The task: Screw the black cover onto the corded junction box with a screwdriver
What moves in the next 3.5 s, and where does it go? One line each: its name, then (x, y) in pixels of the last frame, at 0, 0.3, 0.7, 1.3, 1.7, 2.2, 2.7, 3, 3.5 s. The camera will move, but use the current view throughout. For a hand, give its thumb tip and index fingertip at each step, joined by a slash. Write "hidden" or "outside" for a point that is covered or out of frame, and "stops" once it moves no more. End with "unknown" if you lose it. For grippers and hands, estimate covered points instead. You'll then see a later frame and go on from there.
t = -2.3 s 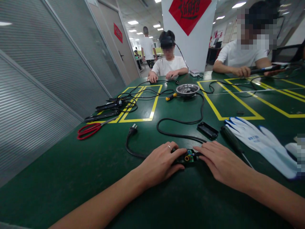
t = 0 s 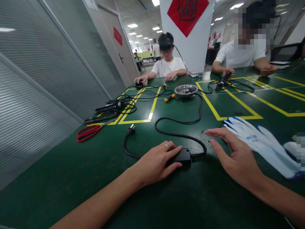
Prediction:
long screwdriver with dark green handle: (235, 147) (235, 147) (235, 147) (251, 120) (254, 117) (252, 123) (246, 132) stops
small black screw: (202, 132) (202, 132) (202, 132) (202, 132) (202, 132) (196, 136) (187, 151) stops
left hand: (181, 166)/(185, 148) (182, 166)/(186, 149) (183, 170)/(183, 144) (183, 169)/(185, 148) (180, 169)/(188, 155) stops
right hand: (212, 143)/(208, 133) (216, 135)/(213, 127) (221, 129)/(219, 122) (261, 101)/(255, 103) (262, 110)/(283, 97) (265, 113)/(279, 99) (261, 120)/(268, 110) (263, 120)/(268, 110) (259, 121)/(265, 109)

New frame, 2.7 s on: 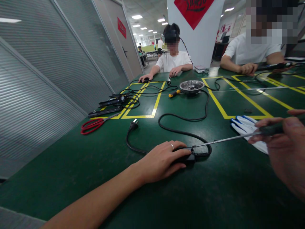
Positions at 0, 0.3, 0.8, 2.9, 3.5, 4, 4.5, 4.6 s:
long screwdriver with dark green handle: (261, 132) (262, 132) (261, 133) hidden hidden (242, 140) stops
small black screw: (216, 141) (216, 141) (216, 141) (216, 141) (196, 147) (177, 153) stops
left hand: (184, 166)/(193, 154) (184, 166)/(193, 154) (184, 167)/(193, 153) (187, 169)/(193, 150) (179, 166)/(185, 147) (169, 155)/(181, 146) (167, 151)/(178, 150) (167, 151)/(178, 150)

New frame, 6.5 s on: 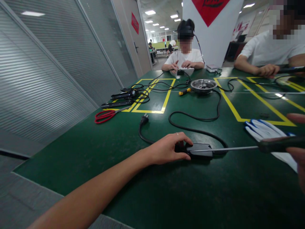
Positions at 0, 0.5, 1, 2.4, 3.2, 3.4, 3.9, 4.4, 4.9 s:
black power cord with inline circuit board: (199, 152) (199, 153) (201, 151) (159, 118) (149, 117) (150, 116) (151, 117) stops
black junction box base: (200, 158) (199, 158) (199, 156) (159, 121) (150, 120) (150, 119) (152, 118) (195, 150) (224, 142)
black junction box cover: (199, 149) (198, 150) (198, 149) (158, 117) (149, 116) (149, 115) (151, 114) (194, 144) (225, 135)
long screwdriver with dark green handle: hidden hidden hidden (272, 156) (260, 146) (262, 145) (253, 148) outside outside
left hand: (191, 161)/(194, 145) (191, 161)/(194, 146) (191, 161)/(193, 145) (162, 122)/(159, 113) (151, 120)/(146, 118) (153, 120)/(147, 116) (156, 117)/(151, 113) (202, 157)/(197, 139) (159, 122)/(152, 115)

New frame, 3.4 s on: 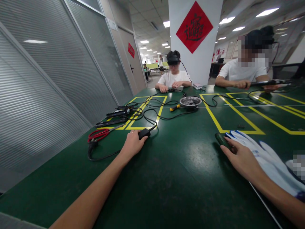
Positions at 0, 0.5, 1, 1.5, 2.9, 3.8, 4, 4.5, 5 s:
black power cord with inline circuit board: (144, 134) (145, 134) (143, 137) (145, 136) (128, 126) (145, 131) (155, 133) (187, 163) (188, 162)
black junction box base: (144, 135) (146, 135) (183, 163) (209, 153) hidden (194, 168) (192, 166) (188, 168) (188, 167)
black junction box cover: (143, 132) (145, 131) (183, 158) (209, 146) (209, 143) stops
long screwdriver with dark green handle: (234, 154) (229, 158) (236, 155) stops
left hand: (147, 136)/(142, 133) (149, 134)/(145, 130) (189, 169)/(185, 153) (152, 139)/(146, 132) (135, 124)/(132, 121) (150, 131)/(148, 129) (159, 135)/(156, 130) (188, 177)/(189, 158) (184, 173)/(188, 155)
right hand: (223, 145)/(224, 138) (218, 151)/(219, 139) (195, 163)/(191, 146) (213, 138)/(205, 141) (142, 149)/(137, 138) (198, 177)/(192, 154) (201, 173)/(196, 153) (204, 164)/(194, 160) (206, 164)/(195, 159)

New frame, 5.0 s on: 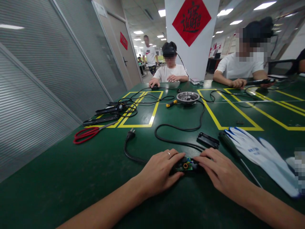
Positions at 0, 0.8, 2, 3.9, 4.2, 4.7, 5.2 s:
black power cord with inline circuit board: (186, 164) (189, 165) (183, 169) stops
black junction box base: (186, 169) (189, 170) (182, 174) (184, 175) (184, 172) stops
black junction box cover: (208, 141) (208, 141) (172, 153) (182, 165) stops
long screwdriver with dark green handle: (237, 154) (237, 154) (237, 154) (263, 128) (252, 132) (250, 144) (246, 143)
small black screw: hidden hidden (202, 134) (202, 134) (208, 133) (190, 152) (188, 148)
left hand: (181, 175)/(186, 155) (181, 176)/(194, 164) (179, 165)/(181, 143) (183, 181)/(193, 165) (182, 178)/(191, 164) stops
right hand: (205, 165)/(194, 159) (205, 159)/(198, 155) (205, 164)/(203, 146) (264, 124)/(267, 123) (256, 130)/(264, 125) (271, 139)/(279, 129) (256, 137)/(257, 132)

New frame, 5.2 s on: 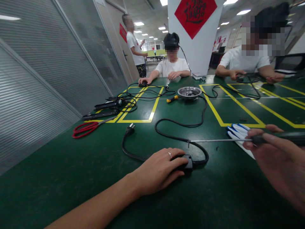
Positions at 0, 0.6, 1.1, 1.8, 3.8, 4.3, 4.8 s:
long screwdriver with dark green handle: (253, 140) (252, 144) (250, 146) (251, 146) (275, 144) (232, 152) (231, 153)
small black screw: (189, 144) (190, 154) (190, 155) (191, 158) hidden hidden hidden
small black screw: (217, 148) (217, 148) (217, 148) (217, 148) (203, 152) (172, 159) (172, 162)
left hand: (182, 173)/(190, 163) (182, 174)/(190, 163) (182, 173)/(192, 160) (184, 174)/(192, 158) (176, 174)/(181, 155) (164, 151)/(174, 154) (165, 151)/(174, 156)
right hand: (264, 134)/(265, 129) (257, 136)/(255, 131) (256, 141)/(252, 132) (257, 141)/(254, 134) (286, 138)/(299, 129) (240, 146)/(236, 143) (240, 148)/(235, 143)

